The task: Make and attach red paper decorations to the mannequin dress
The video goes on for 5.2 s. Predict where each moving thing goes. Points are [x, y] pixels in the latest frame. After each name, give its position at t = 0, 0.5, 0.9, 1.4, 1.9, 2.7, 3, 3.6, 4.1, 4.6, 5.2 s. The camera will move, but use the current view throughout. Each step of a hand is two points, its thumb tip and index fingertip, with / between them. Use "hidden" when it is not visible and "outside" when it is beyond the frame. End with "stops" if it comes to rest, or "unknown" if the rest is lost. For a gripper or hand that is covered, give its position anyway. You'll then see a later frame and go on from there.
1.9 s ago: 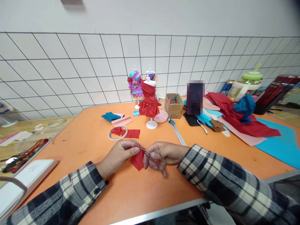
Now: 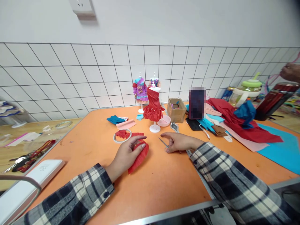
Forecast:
red paper piece: [139, 158] [126, 150] [133, 139] [131, 137] stops
left hand: [145, 144]/[145, 137] [131, 134]/[130, 129] [124, 143]/[125, 141] [125, 144]/[128, 144] [125, 144]/[127, 142] [123, 138]/[123, 137] stops
right hand: [167, 152]/[161, 137] [134, 138]/[133, 136] [140, 133]/[137, 128] [135, 144]/[134, 139] [171, 125]/[171, 129] [178, 125]/[175, 124] [173, 123]/[172, 125] [182, 108]/[180, 106] [182, 113]/[180, 109] [192, 104]/[190, 108] [157, 138]/[161, 137]

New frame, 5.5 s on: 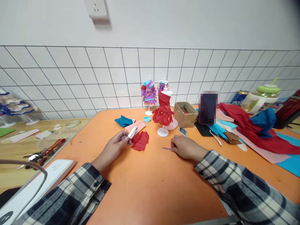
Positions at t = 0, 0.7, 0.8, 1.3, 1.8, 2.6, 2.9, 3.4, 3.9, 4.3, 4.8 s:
small metal scissors: [169, 149] [145, 140] [146, 140] [154, 138] stops
white tape roll: [132, 134] [126, 127] [126, 127] [153, 143] [153, 141] [147, 146] [148, 147] [147, 146] [147, 144] [147, 145] [150, 149]
left hand: [130, 137]/[130, 138] [125, 133]/[125, 133] [126, 136]/[125, 134] [150, 154]/[155, 153] [151, 152]/[156, 151] [156, 158]/[155, 156] [157, 159]/[154, 159] [156, 157]/[155, 156] [155, 156]/[154, 156] [156, 156]/[153, 157] [157, 162]/[154, 162]
right hand: [172, 149]/[174, 149] [147, 138]/[146, 138] [149, 139]/[146, 135] [160, 151]/[156, 135] [160, 150]/[159, 140] [157, 154]/[155, 145] [158, 155]/[157, 150] [156, 155]/[154, 145] [157, 153]/[153, 139] [158, 150]/[153, 144] [163, 149]/[158, 150]

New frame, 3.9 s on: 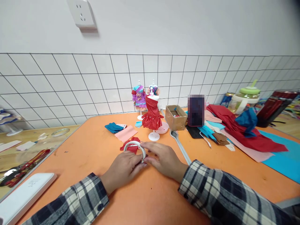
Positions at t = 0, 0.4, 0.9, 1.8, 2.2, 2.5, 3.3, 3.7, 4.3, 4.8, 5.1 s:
white tape roll: [135, 151] [134, 152] [137, 156] [139, 148] [134, 144] [133, 145] [99, 130] [126, 144] [123, 145] stops
white tape strip: hidden hidden hidden [145, 151] [149, 143] [148, 141] [140, 161] [135, 175] [141, 142] [135, 150] [125, 154]
left hand: [144, 163]/[143, 163] [144, 163]/[143, 165] [145, 169]/[144, 169] [137, 158]/[140, 159] [131, 154]/[134, 156] [130, 149]/[129, 154] [95, 131]/[97, 135] [125, 151]/[130, 148] [130, 144]/[140, 149] [126, 142]/[135, 142] [115, 141]/[121, 139]
right hand: [145, 160]/[140, 146] [146, 157]/[141, 151] [151, 155]/[146, 157] [154, 146]/[151, 147] [168, 133]/[165, 134] [170, 131]/[167, 133] [150, 188]/[142, 195] [148, 167]/[147, 172] [156, 149]/[152, 146] [149, 158]/[143, 155] [147, 171]/[137, 168]

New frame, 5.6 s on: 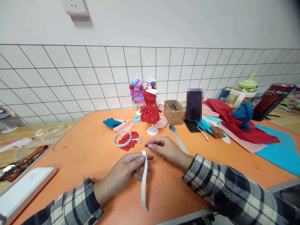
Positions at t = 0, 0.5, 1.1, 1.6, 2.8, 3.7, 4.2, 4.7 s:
white tape strip: [144, 180] [146, 178] [152, 158] [150, 157] [153, 155] [148, 156] [149, 158] [151, 161]
left hand: [146, 155]/[150, 158] [150, 156]/[151, 164] [149, 144]/[148, 151] [149, 144]/[149, 149] [138, 138]/[141, 136] [146, 145]/[147, 150] [147, 149]/[148, 154] [149, 148]/[150, 150]
right hand: [147, 146]/[145, 148] [145, 153]/[146, 153] [149, 145]/[149, 146] [149, 148]/[148, 145] [151, 143]/[152, 145] [147, 148]/[148, 144] [148, 149]/[149, 149] [155, 152]/[149, 156]

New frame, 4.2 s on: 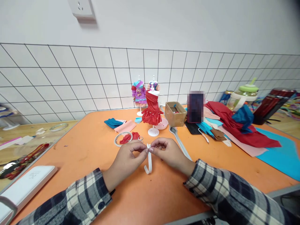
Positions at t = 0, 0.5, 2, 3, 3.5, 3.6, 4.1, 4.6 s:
white tape strip: [150, 159] [152, 162] [153, 155] [149, 161] [148, 157] [148, 154] [150, 154] [151, 155]
left hand: [148, 150]/[149, 155] [150, 149]/[151, 151] [148, 148]/[148, 153] [149, 153]/[147, 161] [149, 149]/[148, 156] stops
right hand: [149, 149]/[150, 150] [156, 153]/[150, 157] [150, 147]/[151, 149] [145, 155]/[149, 152] [149, 154]/[149, 152] [149, 154]/[150, 146] [151, 149]/[150, 147] [149, 151]/[151, 153]

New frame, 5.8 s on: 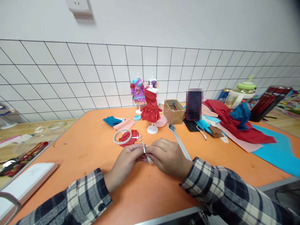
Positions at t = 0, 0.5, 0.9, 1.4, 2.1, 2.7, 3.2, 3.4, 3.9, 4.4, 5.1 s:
left hand: [147, 149]/[148, 157] [147, 147]/[149, 147] [149, 150]/[149, 144] [140, 145]/[144, 135] [148, 154]/[148, 155] [151, 149]/[149, 151] [151, 150]/[149, 152] [149, 147]/[149, 148] stops
right hand: [148, 156]/[146, 156] [150, 150]/[148, 148] [150, 148]/[150, 141] [148, 157]/[149, 140] [148, 155]/[150, 142] [148, 148]/[149, 147] [149, 151]/[149, 152] [149, 149]/[148, 147] [149, 149]/[149, 149] [148, 149]/[148, 146] [147, 149]/[149, 142]

